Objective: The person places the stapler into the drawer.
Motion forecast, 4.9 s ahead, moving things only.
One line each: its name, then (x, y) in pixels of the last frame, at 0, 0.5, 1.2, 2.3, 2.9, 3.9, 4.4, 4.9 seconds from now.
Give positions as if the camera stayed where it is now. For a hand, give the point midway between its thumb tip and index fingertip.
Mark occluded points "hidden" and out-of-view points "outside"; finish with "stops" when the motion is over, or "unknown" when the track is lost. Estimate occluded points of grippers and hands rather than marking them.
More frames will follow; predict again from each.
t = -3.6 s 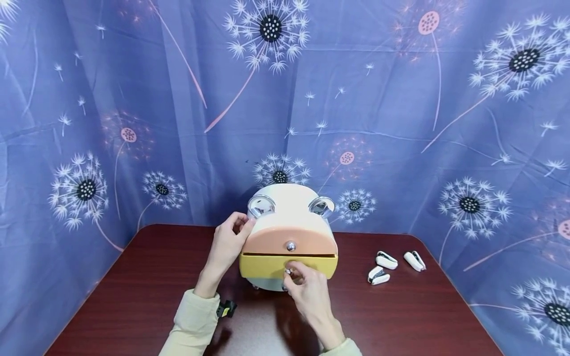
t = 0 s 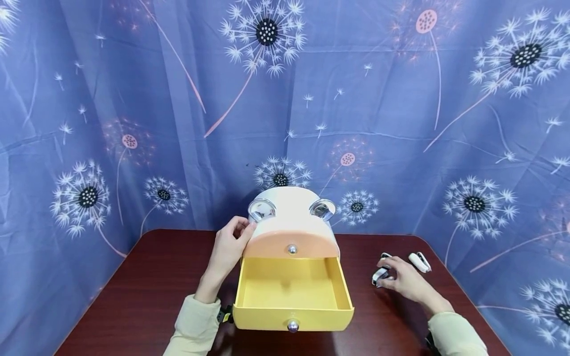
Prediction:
small white stapler: (380, 277) (381, 277) (379, 274) (326, 268) (275, 286) (258, 294) (260, 292) (262, 289)
right hand: (381, 275) (379, 279) (377, 276) (324, 273) (277, 287) (261, 293) (267, 291) (299, 271)

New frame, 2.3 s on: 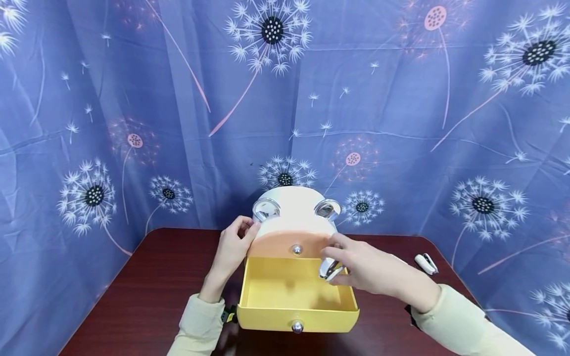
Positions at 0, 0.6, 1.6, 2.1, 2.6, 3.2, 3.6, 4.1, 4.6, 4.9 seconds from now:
small white stapler: (331, 269) (279, 286) (263, 294) (264, 292) stops
right hand: (329, 274) (281, 288) (266, 293) (271, 292) (304, 273) (372, 257) (386, 254) (392, 260) (393, 263) (392, 258)

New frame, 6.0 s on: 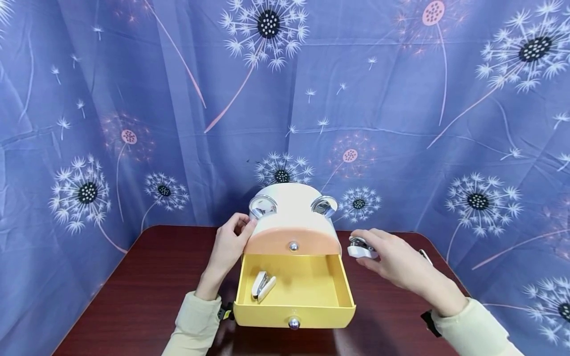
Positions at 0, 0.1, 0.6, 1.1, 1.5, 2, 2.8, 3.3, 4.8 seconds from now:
small white stapler: (362, 248) (356, 251) (325, 269) (299, 285) stops
right hand: (357, 249) (352, 252) (321, 269) (298, 287) (295, 287) (290, 288) (305, 281) (370, 261) (425, 253)

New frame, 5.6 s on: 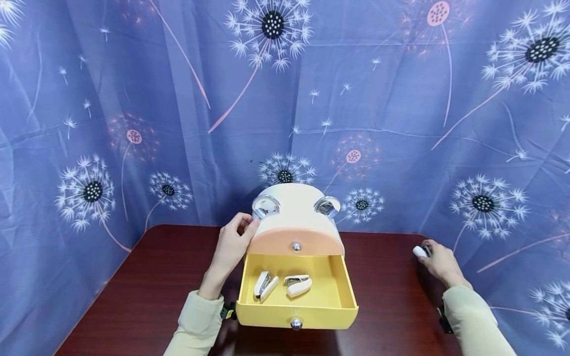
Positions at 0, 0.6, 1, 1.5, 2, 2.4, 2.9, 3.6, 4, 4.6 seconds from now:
small white stapler: (422, 252) (418, 237) (406, 238) (360, 253) (322, 281) (322, 295) stops
right hand: (424, 251) (417, 235) (404, 236) (356, 253) (322, 283) (317, 299) (319, 301) (313, 295) (302, 328) (295, 329)

